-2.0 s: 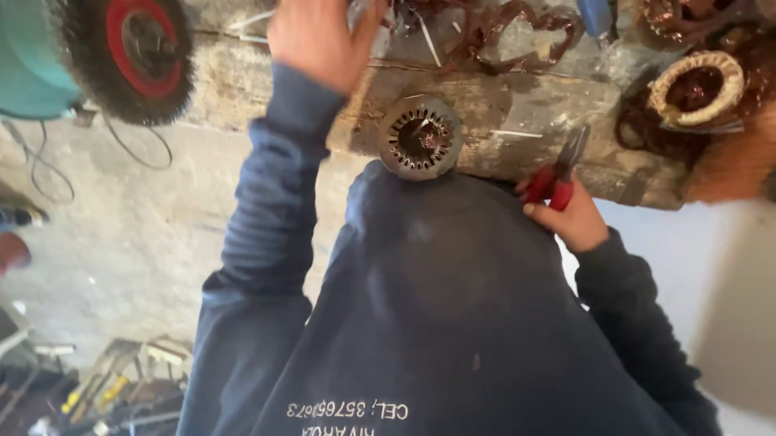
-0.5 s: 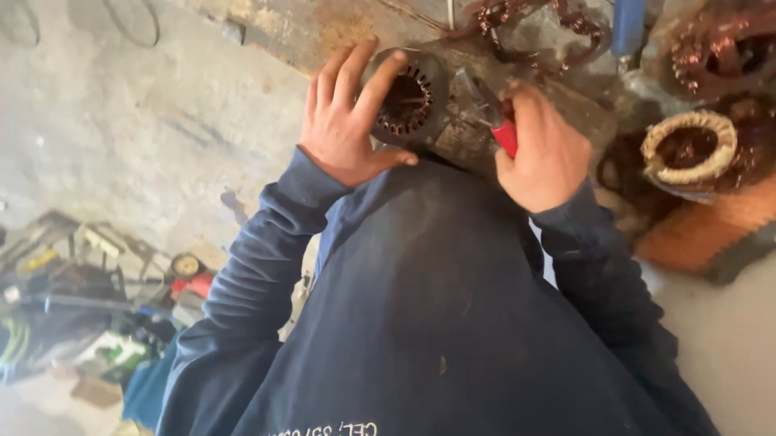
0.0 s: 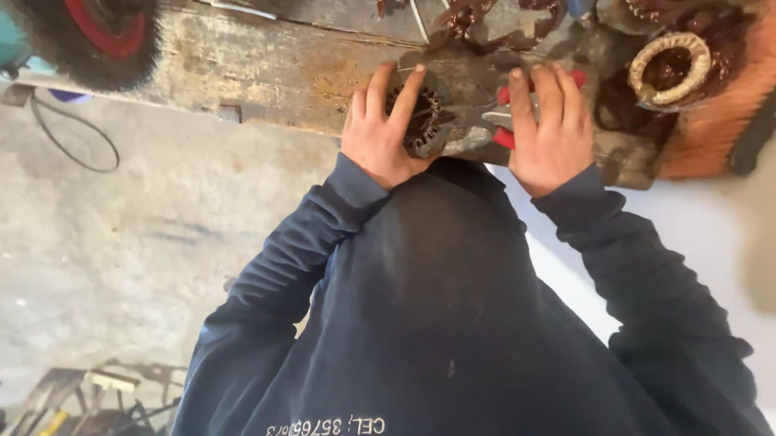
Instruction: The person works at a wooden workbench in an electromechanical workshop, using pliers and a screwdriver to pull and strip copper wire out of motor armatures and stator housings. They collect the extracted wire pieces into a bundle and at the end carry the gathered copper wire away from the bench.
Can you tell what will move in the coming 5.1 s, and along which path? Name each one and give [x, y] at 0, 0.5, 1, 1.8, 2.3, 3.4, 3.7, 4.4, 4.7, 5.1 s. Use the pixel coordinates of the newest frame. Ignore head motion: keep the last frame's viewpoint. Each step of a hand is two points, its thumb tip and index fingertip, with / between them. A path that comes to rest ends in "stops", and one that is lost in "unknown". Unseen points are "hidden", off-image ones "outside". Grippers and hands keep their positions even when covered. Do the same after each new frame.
red-handled pliers: [500, 117] [481, 133] [489, 130] [486, 162] [486, 161] [493, 174] [500, 161] [480, 141] [480, 150] [470, 154]
slotted dark steel stator core: [415, 115] [425, 111] [427, 112] [429, 126] [433, 122] [428, 93] [408, 95] [419, 107] stops
left hand: [434, 148]/[419, 64] [433, 155]/[434, 63] [434, 154]/[436, 63] [417, 161]/[457, 95] [422, 164]/[460, 86] [455, 160]/[442, 104] [467, 179]/[419, 108] [419, 154]/[422, 53] [427, 154]/[427, 53] [436, 149]/[429, 43]
right hand: [529, 124]/[520, 73] [512, 139]/[516, 96] [522, 129]/[524, 98] [509, 192]/[491, 170] [499, 177]/[504, 129] [498, 200]/[512, 147] [504, 171]/[515, 120] [497, 161]/[514, 110] [496, 160]/[514, 129] [482, 167]/[504, 138]

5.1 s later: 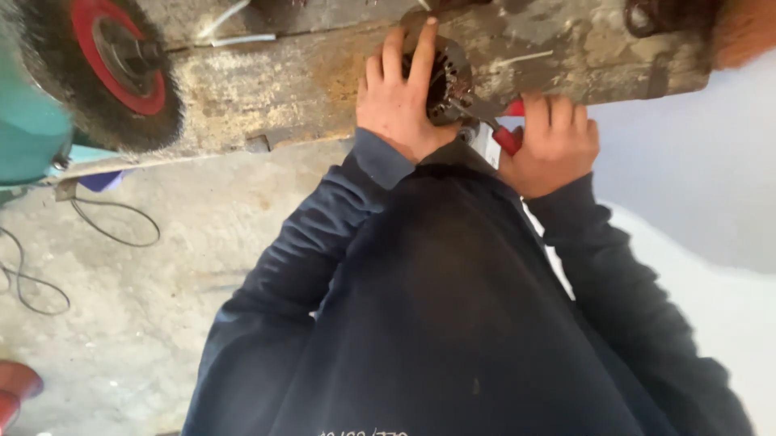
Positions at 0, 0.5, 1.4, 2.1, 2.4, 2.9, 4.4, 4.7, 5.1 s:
red-handled pliers: [495, 121] [502, 139] [498, 137] [497, 133] [499, 132] [503, 147] [499, 147] [499, 142] [497, 140]
slotted dark steel stator core: [435, 82] [443, 81] [449, 94] [448, 90] [454, 86] [446, 69] [459, 77] [464, 82] [463, 82]
left hand: [458, 125]/[430, 17] [455, 123]/[463, 34] [459, 136]/[467, 39] [460, 132]/[468, 37] [461, 131]/[468, 39] [456, 121]/[467, 21] [458, 129]/[483, 24] [458, 128]/[478, 28] [446, 137]/[477, 17]
right hand: [510, 132]/[527, 94] [521, 162]/[513, 132] [509, 158]/[533, 102] [504, 146]/[529, 98] [509, 151]/[516, 137] [516, 177]/[510, 147] [495, 176]/[507, 151] [492, 158]/[528, 120] [503, 164]/[532, 114]

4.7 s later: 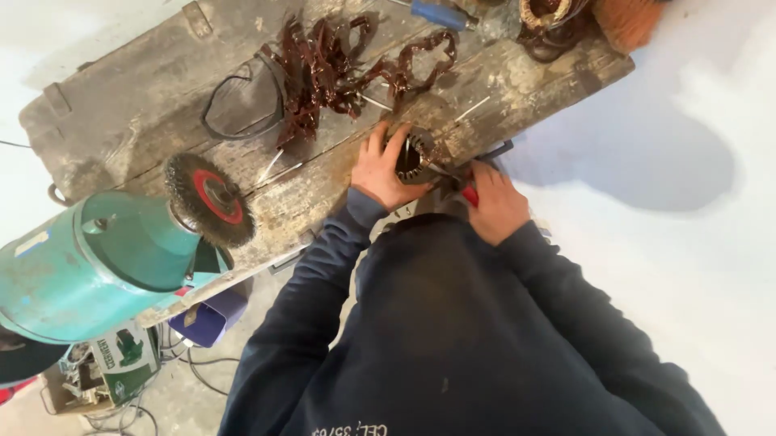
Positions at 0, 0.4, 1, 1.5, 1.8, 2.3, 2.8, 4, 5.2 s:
red-handled pliers: [461, 184] [460, 184] [462, 190] [473, 180] [470, 176] [456, 172] [451, 168] [454, 174] [460, 182]
slotted dark steel stator core: [415, 156] [415, 157] [415, 160] [418, 158] [418, 159] [413, 161] [407, 164] [397, 161] [391, 176]
left hand: [427, 187]/[406, 123] [421, 195]/[402, 118] [424, 193]/[403, 121] [423, 195]/[405, 125] [424, 196]/[402, 126] [431, 194]/[390, 134] [433, 199]/[394, 143] [424, 195]/[387, 141] [428, 198]/[382, 152]
right hand: [462, 197]/[473, 162] [474, 198]/[474, 156] [473, 222]/[466, 198] [479, 198]/[490, 157] [484, 189]/[487, 145] [476, 180]/[466, 145] [482, 181]/[470, 136] [471, 184]/[467, 154] [480, 185]/[460, 155]

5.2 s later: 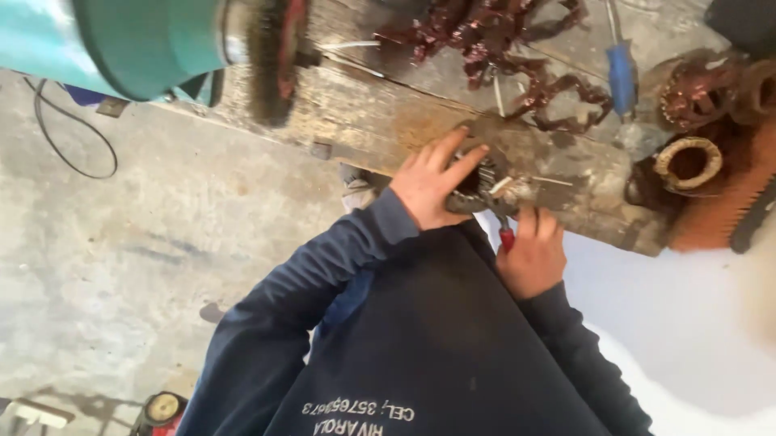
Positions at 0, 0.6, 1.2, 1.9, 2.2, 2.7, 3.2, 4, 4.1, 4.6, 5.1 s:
red-handled pliers: [503, 224] [515, 223] [526, 281] [611, 225] [657, 187] [710, 190] [656, 193] [721, 205] stops
slotted dark steel stator core: [474, 177] [476, 180] [507, 192] stops
white insulation strip: [500, 185] [508, 173] [496, 213] [569, 151] [531, 100] [547, 115] stops
left hand: [468, 212]/[483, 140] [468, 210]/[486, 140] [445, 199]/[465, 154] [514, 163]/[516, 137] [487, 123]/[489, 108] [576, 161]/[560, 129] [542, 118]/[541, 101] [525, 148]/[522, 113] [553, 157]/[546, 108] [505, 123]/[501, 109] [528, 32]/outside
right hand: [508, 236]/[524, 201] [519, 260]/[499, 236] [485, 291]/[460, 263] [537, 232]/[523, 192] [588, 203]/[576, 162] [604, 203]/[576, 156] [586, 195]/[587, 151] [538, 127]/[546, 118] [538, 132]/[552, 120] [619, 155]/[609, 145] [592, 136]/[599, 121]

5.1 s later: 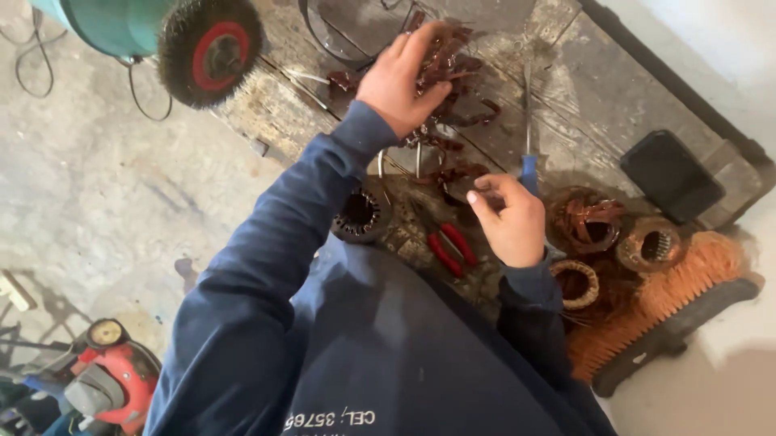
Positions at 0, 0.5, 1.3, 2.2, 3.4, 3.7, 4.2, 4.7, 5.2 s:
tangled bundle of copper wire: [439, 75] [439, 75] [478, 60] [467, 75] [479, 55] [470, 46] [430, 26] [370, 51] [361, 47]
left hand: [437, 85]/[435, 22] [381, 115]/[387, 47] [433, 75]/[465, 24] [418, 144]/[423, 120] [456, 108]/[427, 30] [469, 96]/[434, 37] [420, 69]/[416, 46] [374, 96]/[356, 57] [366, 86]/[373, 64]
right hand: [472, 194]/[482, 183] [447, 201]/[468, 164] [440, 182]/[450, 157] [565, 123]/[549, 103] [443, 123]/[505, 65] [441, 123]/[481, 69] [408, 101]/[456, 33] [400, 121]/[405, 69] [375, 77]/[375, 56]

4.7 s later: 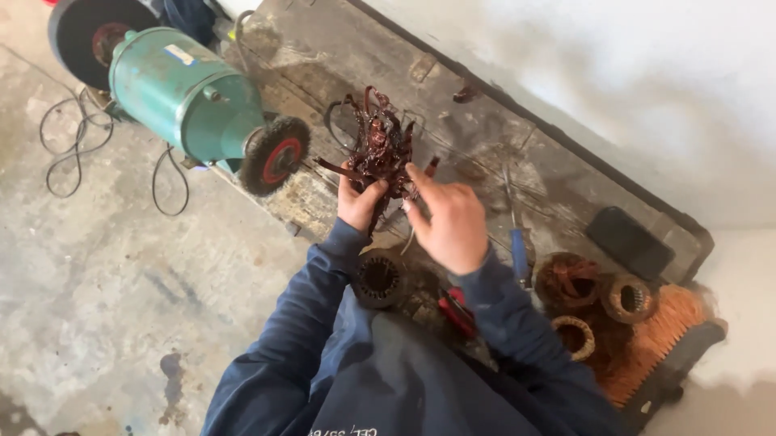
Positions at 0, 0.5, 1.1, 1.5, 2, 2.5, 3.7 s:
tangled bundle of copper wire: [380, 151] [374, 150] [351, 199] [413, 178] [510, 186] [505, 183] [263, 382]
left hand: [384, 184]/[369, 156] [378, 177]/[382, 160] [352, 229]/[346, 197] [412, 206]/[397, 175] [478, 219]/[483, 184] [480, 198]/[487, 162] [276, 388]/[258, 377]
right hand: [406, 202]/[408, 165] [385, 172]/[385, 157] [477, 105]/[486, 81] [513, 160]/[510, 153] [490, 222]/[508, 227] [513, 261]/[522, 232] [363, 320]/[361, 315]

